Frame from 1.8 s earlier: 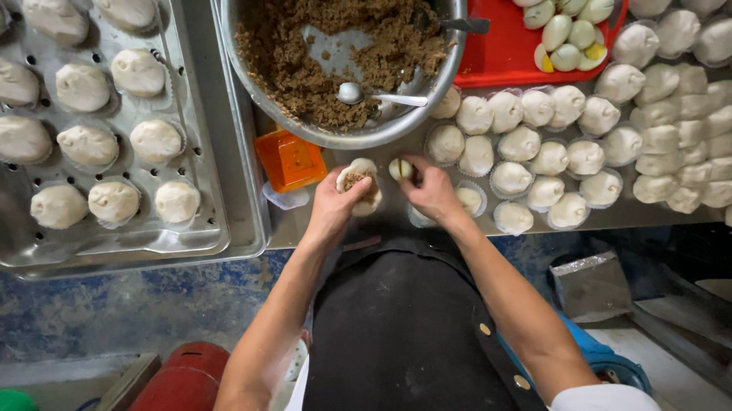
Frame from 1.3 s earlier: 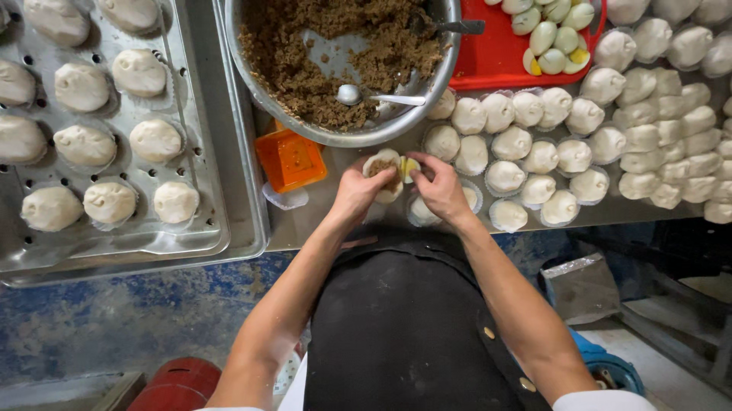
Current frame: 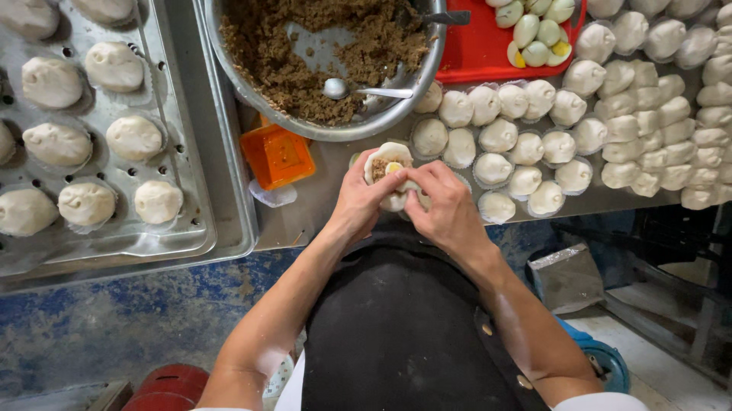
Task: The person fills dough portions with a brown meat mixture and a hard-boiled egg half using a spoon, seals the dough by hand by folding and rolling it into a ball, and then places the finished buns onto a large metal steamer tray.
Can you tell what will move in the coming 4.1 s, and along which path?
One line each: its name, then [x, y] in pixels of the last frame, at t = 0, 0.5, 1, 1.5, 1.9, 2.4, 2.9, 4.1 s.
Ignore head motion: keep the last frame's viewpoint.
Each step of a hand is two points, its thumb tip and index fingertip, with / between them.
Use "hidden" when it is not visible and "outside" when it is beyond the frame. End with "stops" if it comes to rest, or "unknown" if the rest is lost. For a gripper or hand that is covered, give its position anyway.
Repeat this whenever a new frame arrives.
white dough bun: [389, 174] [392, 161] [332, 148] [355, 140] [357, 143] [369, 143] [376, 162] [373, 148]
peeled boiled egg: [393, 170] [392, 158] [333, 143] [357, 134] [362, 139] [369, 145] hidden hidden
left hand: [400, 174]/[393, 149] [395, 169]/[397, 124] [334, 146]/[323, 102] [354, 145]/[343, 107] [364, 149]/[349, 115] [366, 153]/[365, 109] [383, 160]/[389, 127] [363, 182]/[357, 109]
right hand: [409, 191]/[404, 171] [412, 160]/[412, 140] [410, 122]/[401, 93] [414, 161]/[410, 143] [389, 158]/[396, 141] [405, 148]/[403, 117] [401, 166]/[404, 148] [388, 168]/[393, 147]

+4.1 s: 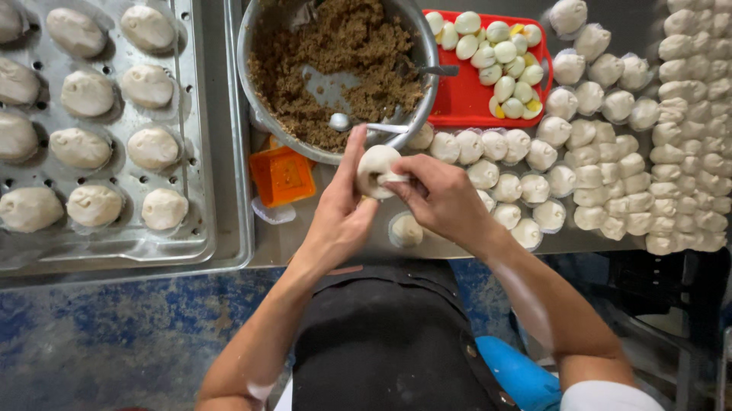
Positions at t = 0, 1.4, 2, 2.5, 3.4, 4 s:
white dough bun: [380, 171] [377, 181] [385, 192] [370, 211] [318, 247] [544, 219]
left hand: [370, 199]/[369, 138] [356, 179]/[385, 156] [372, 188]/[391, 149] [349, 164]/[403, 182] [282, 229]/[310, 228] [307, 223]/[321, 229]
right hand: [391, 189]/[397, 171] [400, 191]/[406, 167] [392, 206]/[388, 182] [369, 229]/[368, 187] [322, 264]/[319, 237] [532, 225]/[547, 217]

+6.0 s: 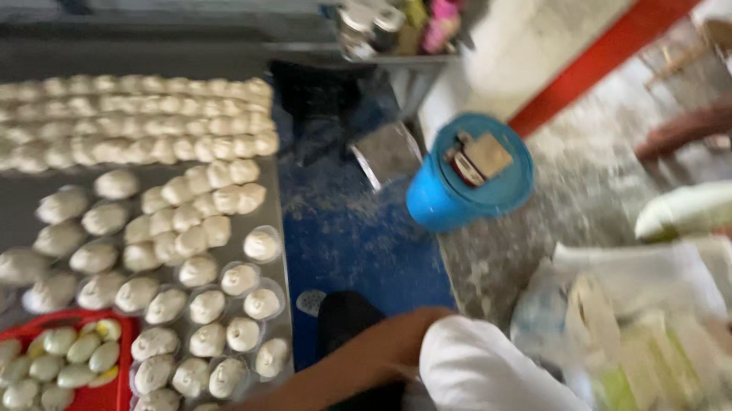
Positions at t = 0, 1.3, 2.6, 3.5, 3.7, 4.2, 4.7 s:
left hand: [259, 329]/[274, 309] outside outside outside outside outside outside
right hand: outside [157, 406]/[156, 394] outside outside/[161, 410] outside outside outside

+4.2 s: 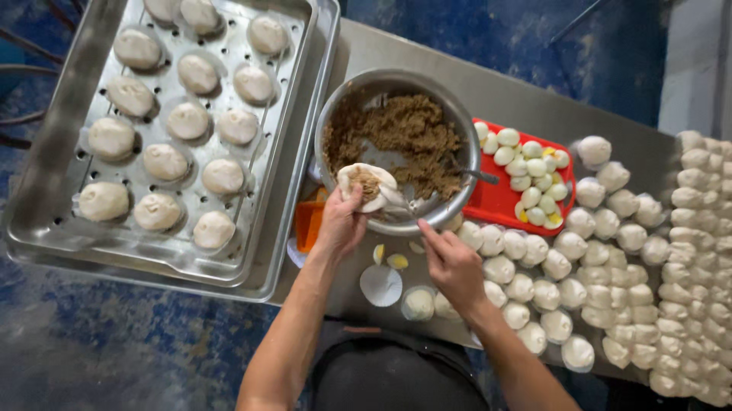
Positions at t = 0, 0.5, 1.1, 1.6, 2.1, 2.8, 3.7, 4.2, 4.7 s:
white dough bun: [367, 187] [343, 217] [364, 251] [386, 256] [379, 249] [403, 266] [453, 303] [522, 313] [571, 373]
metal spoon: [412, 212] [463, 184] stops
boiled egg wedge: [397, 261] [397, 261] [418, 255] [400, 261] [379, 250] [409, 272] hidden hidden hidden
left hand: [358, 183]/[365, 173] [337, 212]/[342, 197] [356, 241]/[365, 229] [388, 251]/[395, 236] [383, 248]/[389, 230] [407, 272]/[417, 250] [470, 319]/[477, 300] [529, 331]/[545, 291] [568, 380]/[594, 373]
right hand: [428, 243]/[423, 221] [450, 235]/[450, 223] [415, 252]/[418, 243] [407, 267]/[409, 252] [429, 256]/[429, 244] [428, 270]/[426, 252] [461, 303]/[471, 297] [529, 328]/[537, 318] [565, 379]/[583, 377]

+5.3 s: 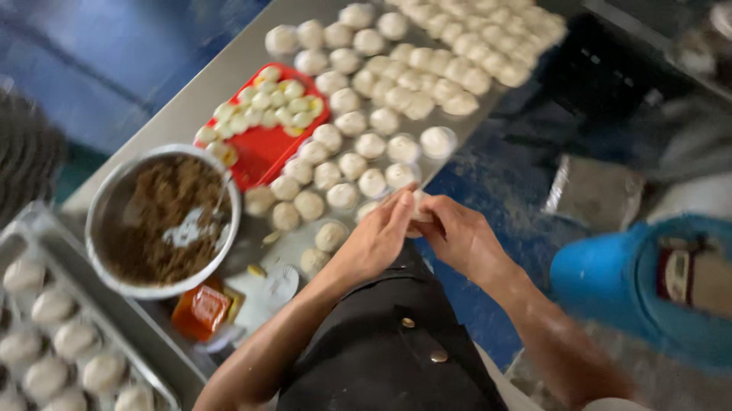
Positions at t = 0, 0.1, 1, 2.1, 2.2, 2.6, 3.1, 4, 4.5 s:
white dough bun: [420, 208] [420, 206] [518, 238] [247, 370] outside outside [236, 311] [358, 176] [435, 125]
left hand: [408, 198]/[417, 186] [399, 197]/[406, 177] [535, 215]/[540, 226] outside/[238, 354] outside outside [225, 380]/[240, 360] [247, 309]/[251, 308] [243, 330]/[237, 339]
right hand: [420, 220]/[426, 200] [420, 213]/[426, 193] [526, 257]/[537, 240] [268, 356]/[253, 353] outside outside [248, 315]/[221, 308] [354, 184]/[354, 167] [428, 130]/[436, 108]

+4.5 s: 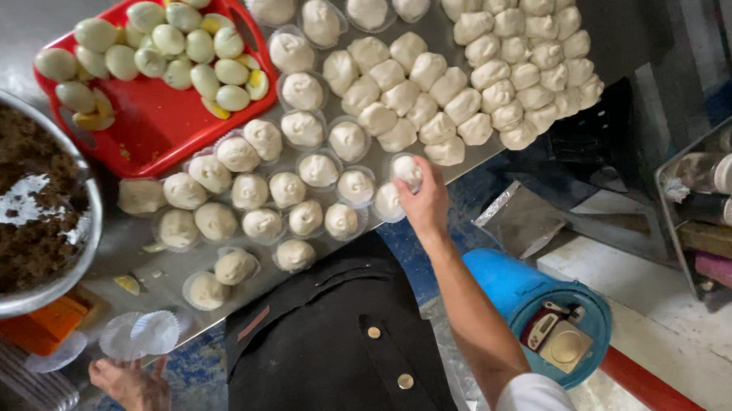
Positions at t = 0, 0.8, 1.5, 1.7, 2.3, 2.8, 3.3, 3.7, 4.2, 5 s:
white dough bun: [406, 171] [465, 177] stops
white dough portion: [445, 151] [437, 143] [457, 148] [483, 158] [363, 210] [236, 266] [210, 287] [208, 299] [180, 266] [160, 197]
metal spoon: [80, 190] [80, 190] [80, 190] [80, 190] [80, 190] [80, 190] [80, 190] [97, 199] [115, 233] [63, 248]
left hand: [102, 359]/[95, 357] [71, 376]/[55, 372] [391, 126]/[409, 133] [386, 112]/[407, 107] [219, 204]/[293, 149] outside [62, 406]/[93, 374] [71, 390]/[82, 359] [61, 332]/[65, 311] [5, 261]/[17, 237]
right hand: [397, 177]/[416, 155] [444, 145]/[446, 135] [482, 172]/[483, 152] [553, 193]/[550, 170] [237, 298]/[222, 218] [169, 340]/[164, 284] [37, 304]/[32, 290] [110, 194]/[114, 189] [117, 233]/[127, 227] [102, 263]/[80, 247]

